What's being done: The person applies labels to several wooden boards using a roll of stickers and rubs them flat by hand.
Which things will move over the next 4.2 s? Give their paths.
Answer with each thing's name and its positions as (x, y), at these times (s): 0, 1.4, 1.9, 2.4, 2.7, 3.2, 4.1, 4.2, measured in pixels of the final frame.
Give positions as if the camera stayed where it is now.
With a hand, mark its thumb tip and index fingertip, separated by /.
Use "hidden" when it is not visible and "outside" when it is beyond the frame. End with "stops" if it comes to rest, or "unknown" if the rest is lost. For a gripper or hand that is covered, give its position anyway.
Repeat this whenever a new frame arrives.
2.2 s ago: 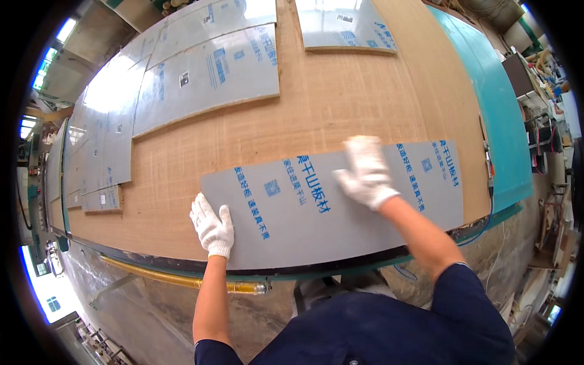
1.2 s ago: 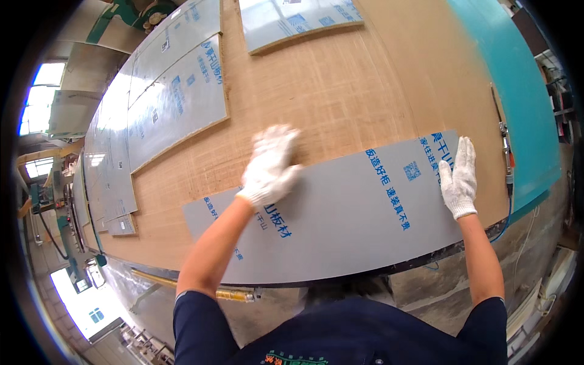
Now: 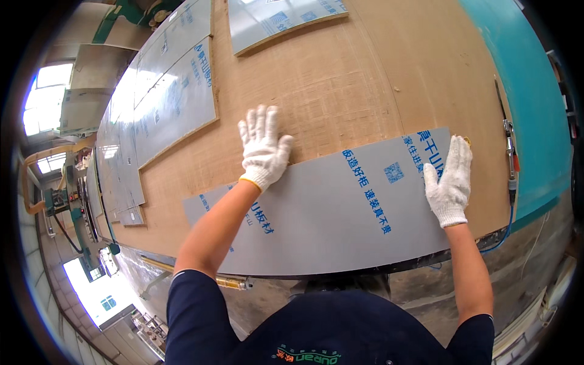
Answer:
left hand: (296, 135)/(286, 104) (191, 168)/(174, 156) (214, 217)/(195, 205) (212, 215)/(194, 204) (212, 216)/(195, 205) (227, 245)/(206, 223) (215, 232)/(194, 200) (218, 241)/(200, 209)
right hand: (431, 166)/(458, 139) (457, 152)/(473, 131) (213, 210)/(199, 179) (206, 200)/(191, 171) (219, 193)/(203, 164) (242, 204)/(227, 176) stops

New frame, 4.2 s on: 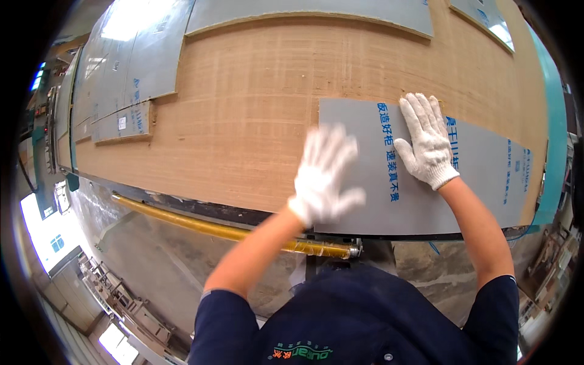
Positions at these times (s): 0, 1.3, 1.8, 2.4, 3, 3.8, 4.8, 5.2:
left hand: (364, 182)/(349, 124) (398, 212)/(396, 184) (333, 153)/(333, 127) (343, 150)/(346, 122) (327, 149)/(332, 119) (432, 157)/(439, 123) (430, 159)/(445, 128) (468, 152)/(471, 119)
right hand: (401, 139)/(406, 100) (441, 163)/(451, 141) (346, 197)/(368, 170) (336, 201)/(370, 178) (418, 192)/(451, 175) (498, 199)/(518, 196) (520, 205)/(533, 206) (503, 209)/(516, 188)

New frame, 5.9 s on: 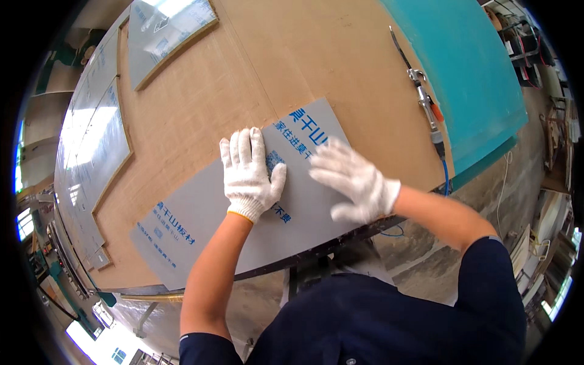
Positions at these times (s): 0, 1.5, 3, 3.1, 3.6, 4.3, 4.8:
long gray laminated board with blue print: (224, 217) (224, 217) (224, 217) (224, 217) (224, 217) (232, 215) (260, 182)
left hand: (278, 167)/(254, 131) (273, 161)/(253, 128) (147, 216)/(130, 213) (140, 219)/(127, 218) (138, 214)/(126, 212) (164, 257)/(150, 255) (184, 265)/(176, 262)
right hand: (330, 204)/(311, 168) (324, 276)/(310, 254) (368, 177)/(367, 144) (374, 172)/(373, 141) (179, 290)/(164, 266) (400, 208)/(421, 192) (293, 236)/(295, 226)

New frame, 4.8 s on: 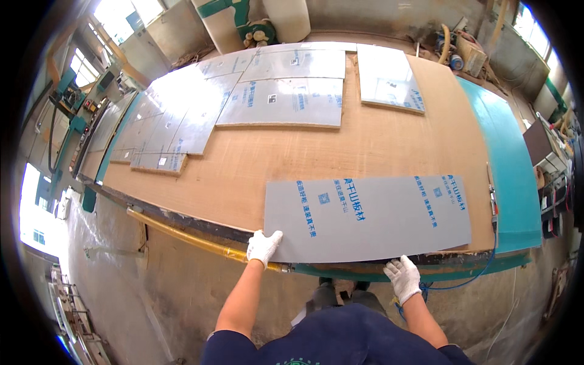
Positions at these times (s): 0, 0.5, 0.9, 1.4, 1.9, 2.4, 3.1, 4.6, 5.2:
long gray laminated board with blue print: (388, 217) (400, 213) (450, 226) (497, 310) (420, 358) outside outside outside outside
left hand: (280, 236)/(259, 232) (278, 253)/(285, 244) (297, 354)/(311, 328) unknown
right hand: (404, 256)/(397, 256) (434, 244)/(428, 238) (488, 234)/(473, 223) (515, 280)/(503, 260) (451, 357)/(438, 337) (165, 336)/(161, 326) (99, 346)/(99, 352) outside outside

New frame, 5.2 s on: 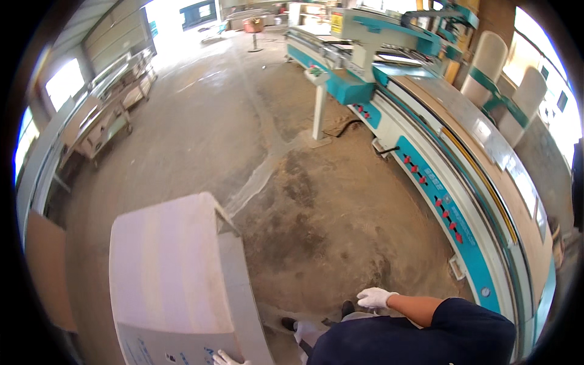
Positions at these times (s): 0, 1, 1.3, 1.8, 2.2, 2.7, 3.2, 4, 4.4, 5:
left hand: (244, 361)/(218, 353) (271, 209)/(263, 210) (279, 162)/(273, 163) (229, 192)/(229, 195) (227, 113)/(223, 116) (229, 103)/(227, 107) (235, 76)/(233, 79) (237, 62)/(237, 64) (252, 38)/(252, 39) (265, 43)/(264, 45)
right hand: (357, 305)/(356, 299) (365, 214)/(363, 216) (361, 208)/(363, 214) (289, 109)/(290, 110) (288, 114)/(291, 118) (272, 79)/(273, 82) (277, 69)/(279, 71) (268, 41)/(270, 43) (275, 41)/(277, 43) (289, 33)/(291, 35)

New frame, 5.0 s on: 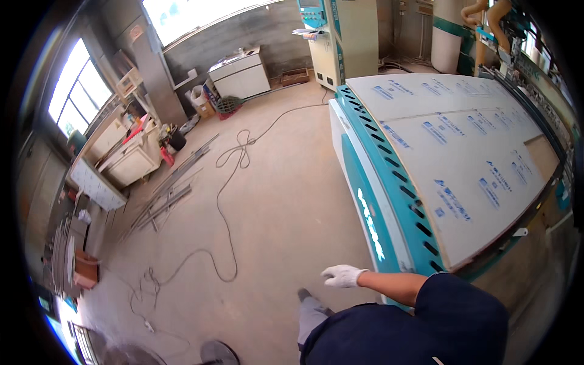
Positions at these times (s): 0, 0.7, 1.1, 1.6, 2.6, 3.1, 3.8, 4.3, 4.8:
left hand: outside (237, 199)/(235, 199) (245, 160)/(244, 162) (283, 64)/(283, 66) (303, 28)/(306, 33) (297, 99)/(301, 103) (247, 166)/(252, 174) (326, 209)/(327, 208) (363, 348)/(368, 345)
right hand: (329, 284)/(325, 276) (311, 164)/(315, 165) (364, 92)/(377, 92) (373, 119)/(386, 120) (282, 101)/(284, 109) (251, 121)/(252, 129) (226, 183)/(227, 180) (222, 310)/(222, 308) (273, 363)/(276, 361)

